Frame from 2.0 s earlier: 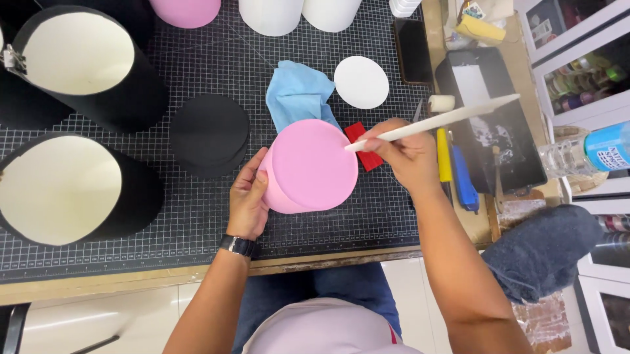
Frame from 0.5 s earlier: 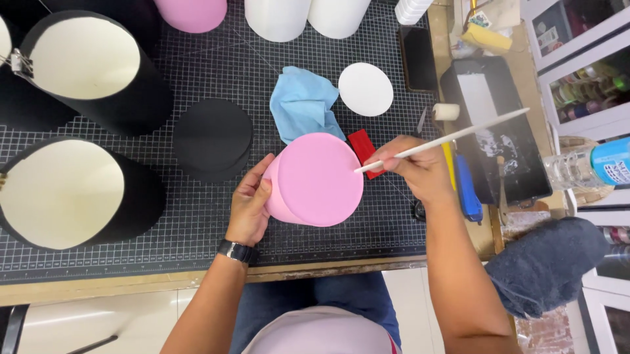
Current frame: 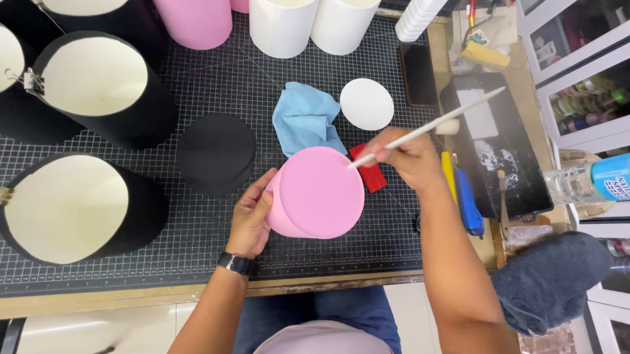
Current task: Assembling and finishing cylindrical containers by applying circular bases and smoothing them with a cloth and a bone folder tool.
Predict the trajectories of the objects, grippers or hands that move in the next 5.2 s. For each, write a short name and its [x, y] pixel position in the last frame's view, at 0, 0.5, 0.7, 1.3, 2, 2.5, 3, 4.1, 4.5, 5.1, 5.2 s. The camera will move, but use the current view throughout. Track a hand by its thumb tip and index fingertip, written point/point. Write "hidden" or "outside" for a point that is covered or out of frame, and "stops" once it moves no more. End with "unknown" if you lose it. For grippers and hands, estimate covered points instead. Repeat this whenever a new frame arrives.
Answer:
white bone folder: [427, 128] [425, 129] [433, 143] [361, 87] [390, 91] [394, 95] [375, 85] [321, 103] [305, 143] [351, 266] [356, 267]
right hand: [376, 155]/[370, 152] [377, 155]/[370, 152] [383, 172]/[379, 167] [321, 130]/[322, 124] [338, 126]/[340, 124] [344, 126]/[345, 126] [325, 121]/[328, 120] [280, 156]/[279, 148] [276, 182]/[269, 170] [294, 255]/[286, 252] [298, 260]/[290, 260]

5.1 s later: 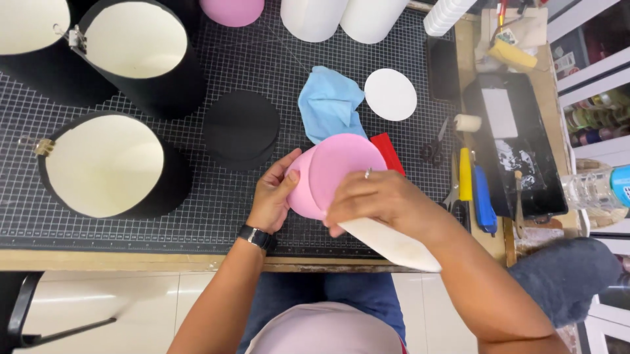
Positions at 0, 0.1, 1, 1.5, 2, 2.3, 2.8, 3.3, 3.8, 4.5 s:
white bone folder: [386, 241] [392, 241] [445, 211] [447, 218] [469, 144] [474, 161] [470, 137] [441, 105] [461, 112] [472, 132]
right hand: [330, 226]/[322, 224] [336, 231]/[326, 231] [369, 211]/[374, 202] [371, 217]/[375, 208] [397, 153]/[398, 146] [401, 160]/[400, 158] [399, 151]/[399, 147] [372, 125]/[369, 122] [393, 134]/[392, 131] [406, 151]/[404, 146]

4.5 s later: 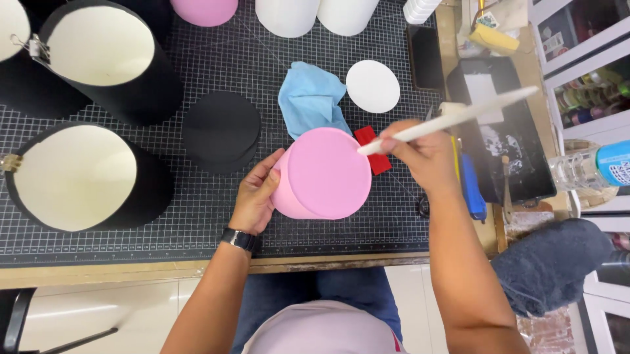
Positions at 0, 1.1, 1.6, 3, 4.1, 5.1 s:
white bone folder: [448, 120] [352, 58] [333, 96] [356, 237] [448, 138] [415, 131]
left hand: [276, 167]/[279, 151] [277, 165]/[279, 150] [276, 167]/[279, 150] [276, 166]/[279, 149] [276, 165]/[280, 151] [315, 219]/[285, 137]
right hand: [384, 144]/[382, 139] [309, 106]/[312, 101] [291, 144]/[288, 133] [319, 229]/[306, 229] [379, 156]/[380, 152] [361, 150]/[360, 142]

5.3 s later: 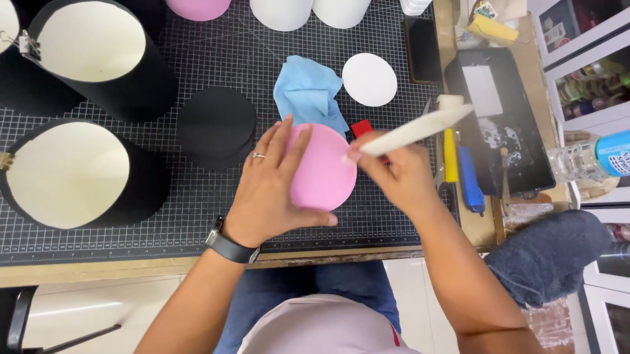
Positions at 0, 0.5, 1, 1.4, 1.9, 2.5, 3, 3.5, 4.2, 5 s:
white bone folder: [409, 133] [398, 154] [409, 147] [408, 135] [377, 72] [318, 94] [352, 165] [382, 153] [370, 125] [370, 125]
light blue cloth: [307, 91] [307, 91] [307, 91] [307, 91] [307, 91] [307, 91] [307, 91] [307, 91] [307, 91] [345, 114]
left hand: [333, 227]/[305, 127] [331, 223]/[301, 122] [333, 224]/[304, 123] [334, 224]/[300, 122] [332, 225]/[297, 122] [323, 224]/[247, 121] [324, 220]/[250, 121] [313, 207]/[259, 129] [283, 156]/[285, 131] [282, 149]/[288, 127]
right hand: [354, 160]/[351, 153] [348, 181]/[343, 178] [354, 175]/[349, 172] [354, 162]/[350, 157] [338, 122]/[338, 118] [292, 131]/[291, 120] [317, 200]/[309, 195] [381, 165]/[395, 155] [368, 109]/[370, 100] [361, 127]/[359, 134]

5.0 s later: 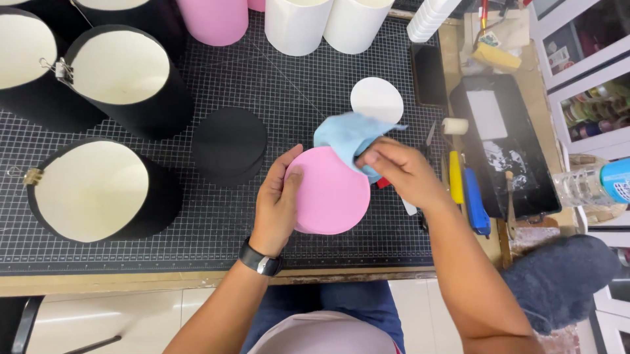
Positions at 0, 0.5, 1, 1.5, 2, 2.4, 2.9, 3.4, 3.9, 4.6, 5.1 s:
pink cylindrical container: [326, 191] [329, 197] [327, 197] [325, 198] [324, 203] [321, 204] [323, 210] [320, 217] [314, 218] [319, 221] [326, 216]
light blue cloth: [354, 139] [342, 155] [380, 207] [323, 143] [351, 170] [337, 163] [322, 167] [351, 196] [336, 186] [316, 177] [345, 129]
left hand: [294, 169]/[300, 149] [294, 168]/[306, 153] [291, 167]/[303, 152] [291, 168]/[286, 144] [309, 206]/[269, 169] [307, 191]/[259, 141] [321, 209]/[260, 160] [321, 219]/[260, 166] [311, 216]/[250, 157] [318, 231]/[259, 178] [277, 216]/[260, 182]
right hand: [369, 150]/[367, 157] [330, 154]/[334, 150] [374, 186]/[373, 185] [329, 152]/[330, 149] [337, 161]/[337, 155] [345, 167]/[345, 163] [312, 167]/[311, 166] [343, 177]/[345, 170] [325, 169]/[323, 166] [305, 196]/[305, 194] [371, 109]/[373, 106]

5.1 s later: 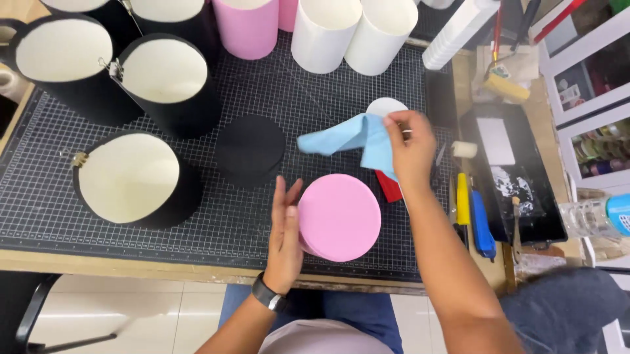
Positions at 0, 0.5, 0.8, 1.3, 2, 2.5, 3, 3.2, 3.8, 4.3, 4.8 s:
pink cylindrical container: [338, 217] [341, 226] [335, 161] [267, 40] stops
light blue cloth: [359, 141] [365, 118] stops
black cylindrical container with white interior: [75, 65] [75, 65] [75, 65] [75, 65] [75, 65] [53, 79] [161, 166] [325, 214] [362, 217] [373, 207] [373, 211]
wooden-handled glue brush: [517, 228] [517, 228] [517, 228] [517, 228] [517, 228] [517, 228] [517, 228] [517, 228] [517, 228] [544, 201] [537, 171]
left hand: [293, 212]/[279, 180] [301, 218]/[299, 204] [316, 158]/[304, 147] [292, 66]/[289, 33] [124, 156]/[114, 133] [80, 111]/[38, 102] [158, 259]/[117, 224] [305, 262]/[292, 239] [362, 277]/[318, 180] [368, 252]/[345, 177] [363, 256]/[341, 169]
right hand: [386, 122]/[388, 119] [357, 211]/[356, 194] [345, 198]/[344, 188] [326, 208]/[322, 203] [328, 210]/[324, 203] [247, 244]/[244, 236] [267, 215]/[261, 204] [382, 185]/[374, 183] [507, 236]/[525, 248] [564, 209]/[569, 214] [559, 164]/[556, 173]

